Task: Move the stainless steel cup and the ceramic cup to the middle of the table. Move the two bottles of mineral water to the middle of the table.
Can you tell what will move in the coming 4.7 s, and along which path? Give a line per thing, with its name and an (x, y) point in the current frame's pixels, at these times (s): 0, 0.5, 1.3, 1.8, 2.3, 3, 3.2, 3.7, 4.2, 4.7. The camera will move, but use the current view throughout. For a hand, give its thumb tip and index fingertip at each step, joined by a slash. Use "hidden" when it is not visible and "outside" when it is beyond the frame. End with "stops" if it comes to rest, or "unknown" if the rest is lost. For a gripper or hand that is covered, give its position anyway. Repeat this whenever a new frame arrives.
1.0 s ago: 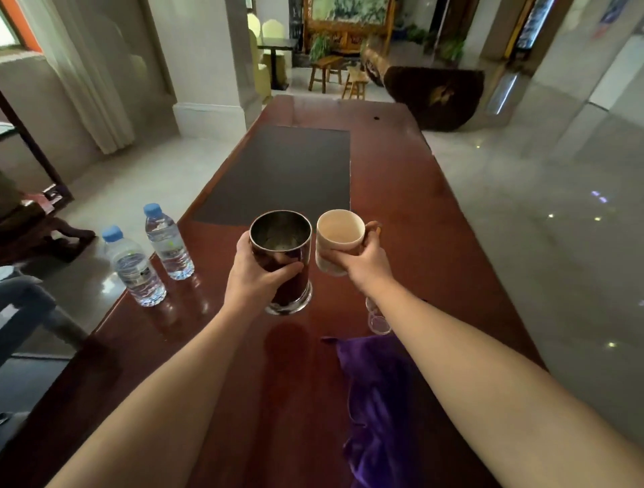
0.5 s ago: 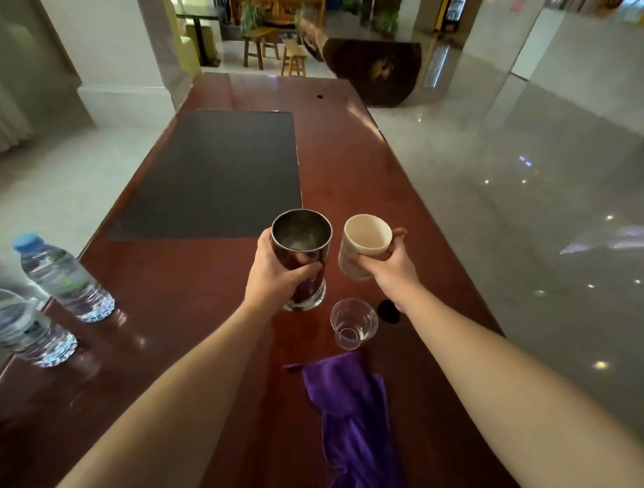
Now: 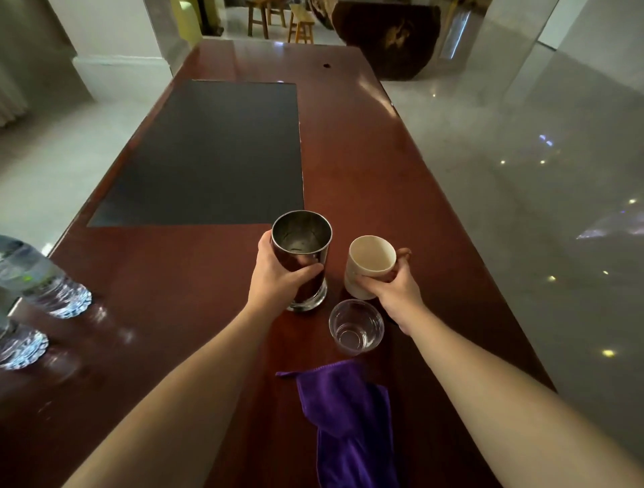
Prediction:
water bottle with blue cap: (14, 342) (14, 342) (14, 342) (14, 342) (14, 342) (14, 342) outside outside (56, 275) (143, 255)
water bottle with blue cap: (38, 279) (38, 279) (38, 279) (38, 279) (38, 279) (38, 279) (32, 272) (35, 273) (144, 250) (219, 255)
left hand: (321, 267)/(282, 228) (321, 272)/(282, 234) (289, 210)/(264, 194) (207, 221)/(180, 214) outside outside outside outside (72, 255)/(30, 237) (160, 243)/(132, 225)
right hand: (352, 277)/(387, 251) (352, 281)/(382, 259) (386, 241)/(404, 222) (330, 210)/(350, 194) (122, 234)/(159, 210) outside/(56, 243) outside/(56, 236) outside/(25, 252) (105, 248)/(145, 228) (194, 251)/(225, 236)

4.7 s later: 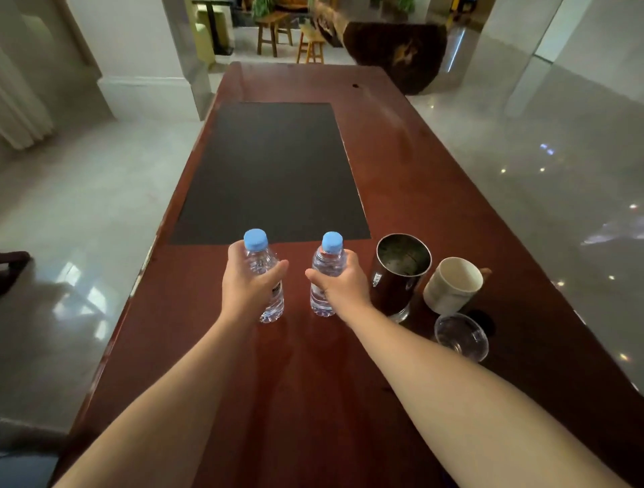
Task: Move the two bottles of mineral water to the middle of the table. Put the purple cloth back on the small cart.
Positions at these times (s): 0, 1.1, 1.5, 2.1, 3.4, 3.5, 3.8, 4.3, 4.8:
water bottle with blue cap: (264, 276) (277, 279) stops
purple cloth: (440, 411) (440, 411) (440, 411) (440, 411) outside outside (468, 437) (404, 441) outside
left hand: (285, 264)/(258, 248) (306, 274)/(267, 245) (321, 293)/(276, 270) (508, 398)/(443, 358) (494, 464)/(484, 454) (495, 459)/(494, 455) (484, 447)/(485, 433) (421, 483)/(402, 431) outside
right hand: (307, 270)/(331, 255) (319, 282)/(356, 252) (373, 293)/(383, 265) (547, 376)/(535, 335) (501, 459)/(497, 456) (514, 455)/(495, 439) (525, 432)/(496, 412) (460, 427)/(433, 415) outside

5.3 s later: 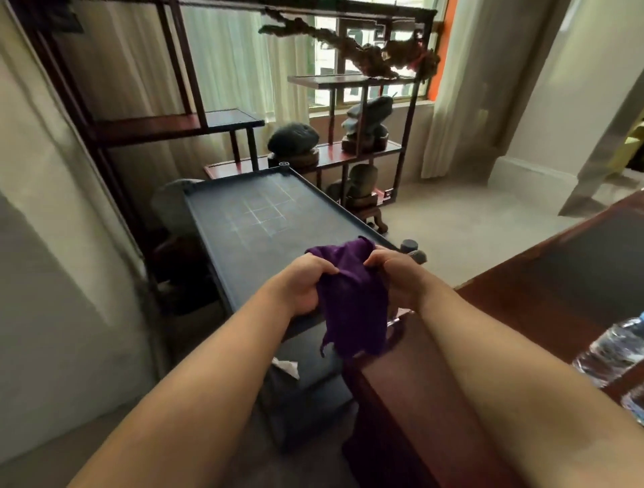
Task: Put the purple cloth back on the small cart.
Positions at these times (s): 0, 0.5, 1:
purple cloth: (353, 297) (312, 315) (322, 328)
left hand: (337, 277)/(345, 262) (294, 303)/(303, 290) (302, 310)/(304, 302)
right hand: (367, 269)/(352, 253) (320, 288)/(310, 285) (319, 292)/(322, 275)

